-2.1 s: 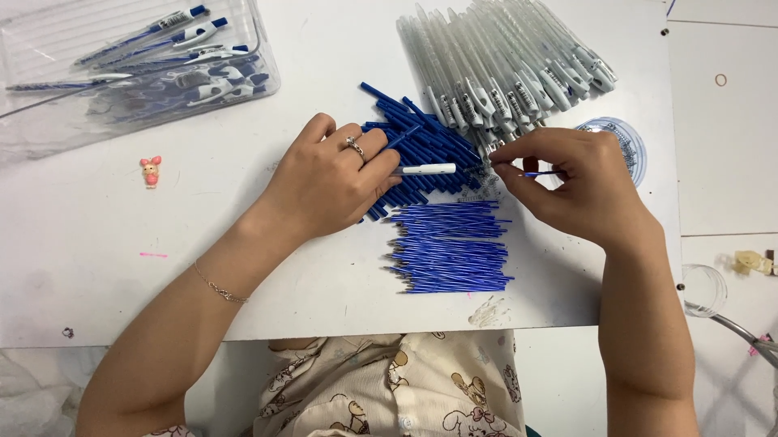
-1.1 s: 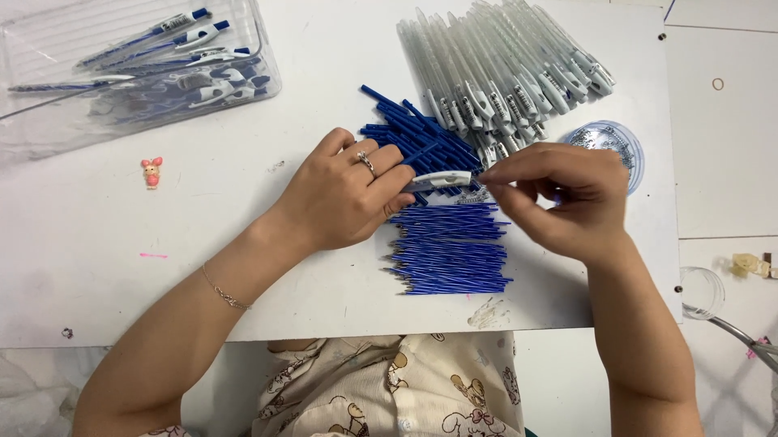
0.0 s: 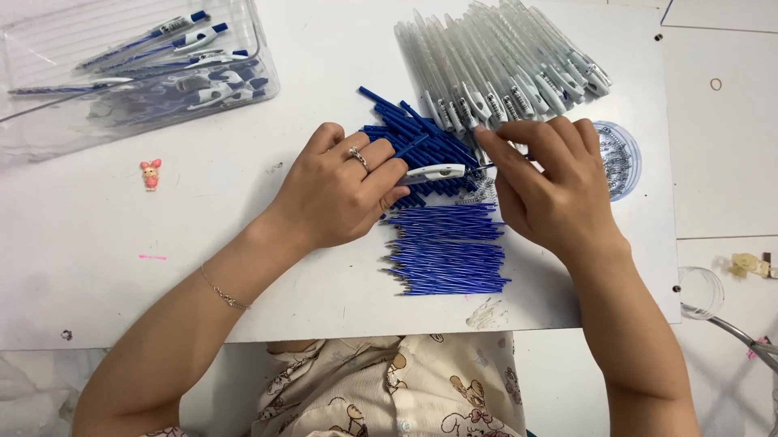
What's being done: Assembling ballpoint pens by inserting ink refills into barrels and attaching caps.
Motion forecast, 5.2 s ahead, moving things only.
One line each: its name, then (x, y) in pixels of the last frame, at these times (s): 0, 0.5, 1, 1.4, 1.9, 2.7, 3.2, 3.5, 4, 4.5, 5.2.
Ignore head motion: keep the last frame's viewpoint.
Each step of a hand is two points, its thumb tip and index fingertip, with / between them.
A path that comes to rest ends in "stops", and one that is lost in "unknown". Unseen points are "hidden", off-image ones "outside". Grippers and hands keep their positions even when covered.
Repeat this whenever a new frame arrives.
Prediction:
clear pen barrel with white clip: (416, 176) (419, 179) (417, 180) (429, 187) (430, 187) (433, 194) (421, 186) (425, 186) (426, 193) (424, 185) hidden
thin blue ink refill: (525, 158) (522, 156) (524, 163) (547, 165) (558, 163) (427, 202) (418, 191) (422, 190) (423, 194) hidden hidden
dark blue pen plunger tube: (407, 148) (410, 152) (411, 154) (425, 168) (425, 168) (448, 205) (459, 192) (542, 147) (531, 160) (487, 169) hidden
left hand: (405, 178)/(393, 173) (410, 181)/(397, 172) (410, 183)/(397, 175) (422, 196)/(414, 193) (421, 195)/(416, 191) (415, 214)/(421, 243) (410, 202)/(413, 232) (413, 200)/(414, 233) (418, 204)/(411, 238) (419, 201)/(403, 204) (241, 53)/(255, 25)
right hand: (510, 150)/(477, 130) (504, 144)/(477, 121) (488, 145)/(466, 129) (505, 149)/(477, 132) (517, 146)/(486, 130) (457, 201)/(452, 191) (475, 191)/(477, 191) (576, 143)/(581, 136) (560, 151)/(571, 151) (476, 179)/(479, 163) (485, 188)/(465, 180)

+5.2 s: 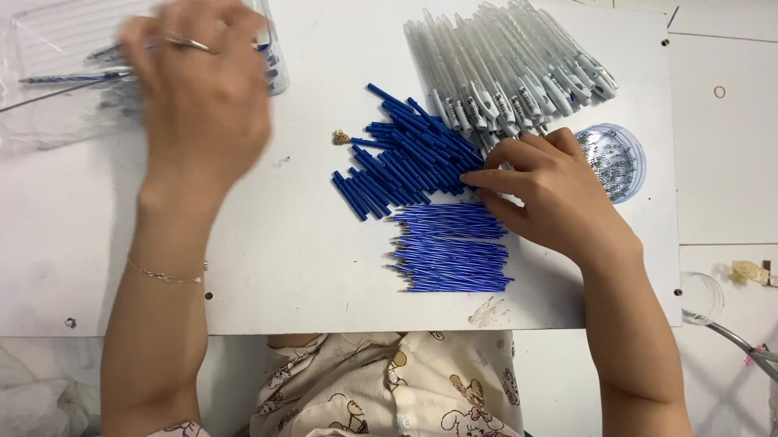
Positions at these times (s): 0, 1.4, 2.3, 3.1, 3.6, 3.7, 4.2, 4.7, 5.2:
clear pen barrel with white clip: hidden (499, 136) (444, 172) (446, 178) (435, 159) (435, 153) (446, 172) (453, 189) (413, 167)
thin blue ink refill: hidden hidden (487, 213) (486, 226) (491, 216) (504, 231) (637, 118) (568, 147) (414, 177)
left hand: (249, 49)/(263, 21) (419, 210)/(414, 210) (426, 184)/(419, 183) (433, 191)/(420, 191) (425, 197)/(419, 199) (423, 195)/(420, 197) (435, 215)/(427, 210) (442, 226)/(434, 221) (400, 215)/(405, 242)
right hand: (488, 189)/(468, 180) (481, 120)/(486, 101) (514, 173)/(522, 143) (518, 175)/(513, 164) (531, 187)/(505, 154) (504, 233)/(486, 196) (647, 116)/(626, 111) (550, 156)/(543, 149) (424, 223)/(440, 200)

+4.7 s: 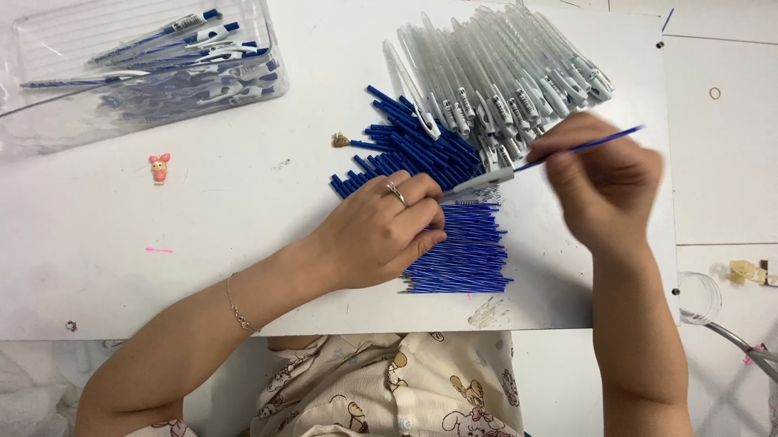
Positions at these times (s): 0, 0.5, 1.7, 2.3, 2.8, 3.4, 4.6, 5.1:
clear pen barrel with white clip: (452, 192) (413, 169) (441, 202) (434, 200) (434, 200) (438, 202) (140, 5) (151, 18)
thin blue ink refill: (565, 151) (414, 179) (433, 206) (428, 202) (428, 203) hidden hidden hidden
dark blue pen plunger tube: hidden hidden (570, 147) (526, 155) (502, 173) hidden hidden hidden
left hand: (441, 228)/(434, 223) (401, 216)/(405, 242) (433, 231)/(393, 243) (427, 223)/(389, 238) (430, 221)/(391, 238) (441, 226)/(414, 235) (115, 54)/(142, 52) (140, 38)/(168, 53)
right hand: (548, 159)/(541, 152) (424, 225)/(440, 202) (624, 144)/(617, 134) (522, 158)/(522, 151) (516, 161)/(511, 167) (489, 192)/(458, 172) unknown

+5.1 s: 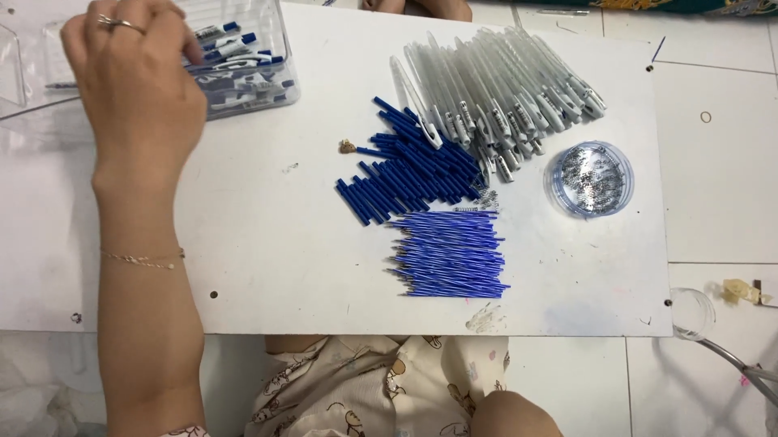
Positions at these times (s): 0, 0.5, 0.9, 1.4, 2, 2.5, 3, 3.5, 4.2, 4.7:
clear pen barrel with white clip: (415, 103) (415, 103) (415, 103) (415, 103) (415, 103) (415, 103) (436, 119) (421, 136) (411, 155) (410, 154)
left hand: (168, 46)/(193, 60) (294, 83)/(308, 101) (370, 160)/(386, 153) (389, 183)/(397, 168) (382, 167)/(392, 162) (390, 151)/(408, 138) (435, 109)/(436, 101) (441, 138)/(439, 131) (418, 152)/(433, 142) (407, 156)/(426, 152)

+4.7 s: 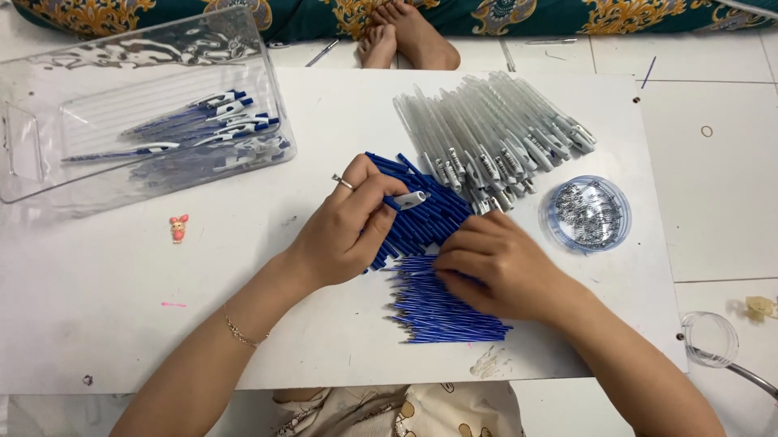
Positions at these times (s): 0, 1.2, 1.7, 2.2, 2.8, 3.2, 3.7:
clear pen barrel with white clip: (389, 202) (418, 235) (439, 251) (431, 252) (424, 250) stops
dark blue pen plunger tube: hidden (419, 237) (436, 254) (467, 240) (498, 221) (494, 217) (493, 226)
left hand: (386, 204)/(405, 198) (413, 236)/(431, 233) (431, 258)/(455, 253) (438, 254)/(456, 235) (430, 250)/(455, 239) (430, 243)/(455, 229) (426, 246)/(466, 227)
right hand: (439, 269)/(442, 267) (476, 233)/(453, 231) (468, 251)/(445, 252) (498, 245)/(485, 238) (516, 211)/(514, 209) (519, 213)/(517, 212) (508, 221)/(508, 224)

